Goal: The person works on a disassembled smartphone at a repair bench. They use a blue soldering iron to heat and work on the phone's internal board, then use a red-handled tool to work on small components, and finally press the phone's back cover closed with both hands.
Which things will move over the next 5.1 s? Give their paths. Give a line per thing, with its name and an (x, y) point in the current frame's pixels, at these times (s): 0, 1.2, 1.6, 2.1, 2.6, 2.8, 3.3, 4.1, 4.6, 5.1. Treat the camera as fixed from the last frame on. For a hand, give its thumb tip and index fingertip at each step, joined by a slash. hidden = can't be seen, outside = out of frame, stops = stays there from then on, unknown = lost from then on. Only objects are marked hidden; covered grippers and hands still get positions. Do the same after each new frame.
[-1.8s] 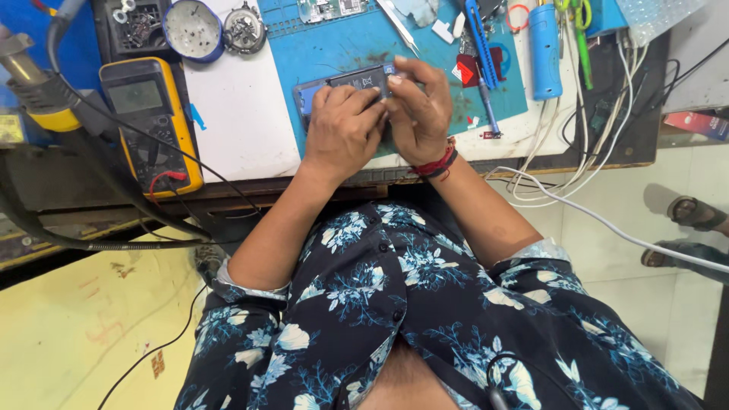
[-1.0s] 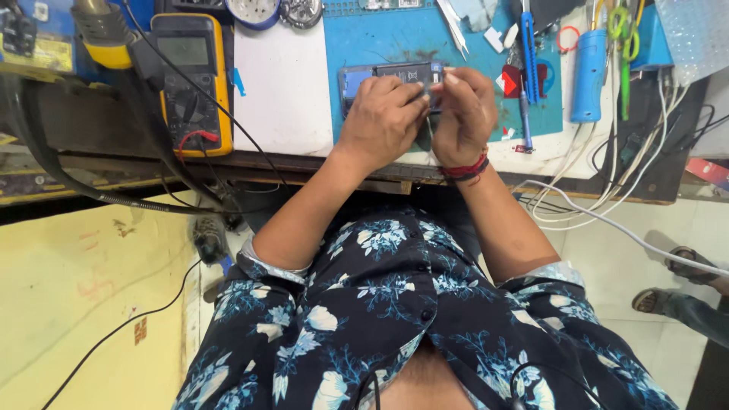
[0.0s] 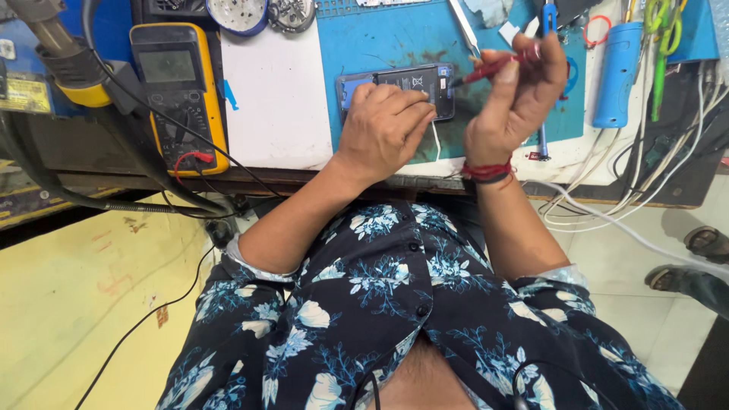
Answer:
red precision screwdriver: (497, 65) (475, 43) (464, 48) (461, 41) (457, 54) (477, 50) (507, 76) (502, 90) (500, 90) (535, 63)
left hand: (432, 119)/(430, 108) (428, 108)/(422, 101) (426, 107)/(421, 100) (374, 40)/(373, 25) (369, 38)/(365, 29) (418, 81)/(409, 57) (395, 47)/(399, 14) (381, 136)/(347, 56) (395, 132)/(370, 51) (419, 127)/(407, 72)
right hand: (508, 71)/(545, 42) (491, 50)/(523, 20) (461, 55)/(481, 39) (460, 45)/(467, 22) (464, 50)/(474, 22) (492, 45)/(524, 10) (522, 71)/(561, 43) (515, 90)/(549, 65) (510, 85)/(548, 60) (475, 83)/(497, 53)

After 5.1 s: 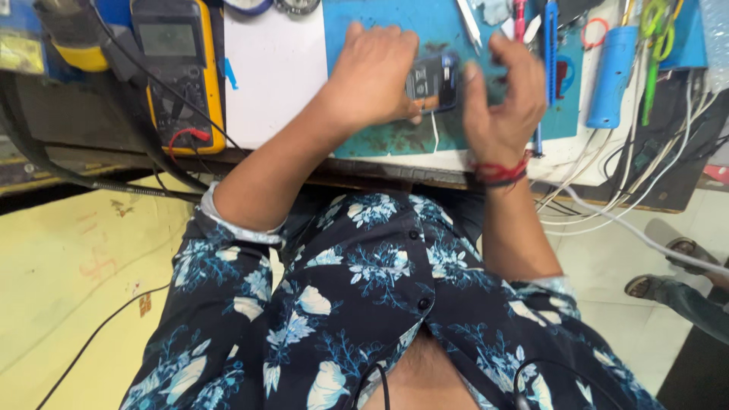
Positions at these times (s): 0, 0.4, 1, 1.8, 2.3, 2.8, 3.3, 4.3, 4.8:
blue smartphone with exposed battery: (408, 83) (446, 109) (435, 115) (416, 107) (403, 106) (397, 112) (396, 110) (440, 96) (439, 131)
left hand: (417, 114)/(408, 58) (439, 116)/(450, 95) (410, 115)/(443, 99) (418, 116)/(441, 102) (423, 126)/(432, 108) (423, 131)/(423, 125) (422, 122)/(419, 117) (441, 111)/(440, 96) (449, 137)/(445, 127)
right hand: (473, 70)/(496, 40) (460, 119)/(501, 112) (460, 123)/(496, 120) (464, 134)/(484, 132) (451, 135)/(472, 133) (452, 135)/(471, 132) (453, 130)/(467, 129) (464, 105)/(492, 97) (463, 122)/(493, 103)

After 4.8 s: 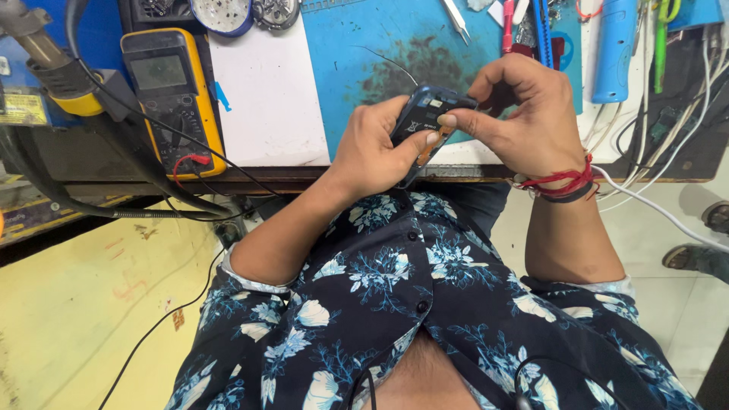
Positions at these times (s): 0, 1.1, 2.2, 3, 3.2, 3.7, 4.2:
blue smartphone with exposed battery: (425, 131) (429, 142) (423, 161) (410, 151) (410, 155) (413, 158) (436, 178)
left hand: (435, 136)/(431, 126) (399, 142)/(423, 121) (427, 167)/(429, 151) (419, 147)/(423, 131) (419, 152)/(421, 135) (416, 155)/(428, 127) (412, 190)/(452, 146)
right hand: (449, 119)/(478, 96) (458, 135)/(482, 120) (451, 153)/(472, 140) (433, 136)/(449, 129) (432, 143)/(445, 144) (432, 143)/(458, 119) (454, 176)/(471, 157)

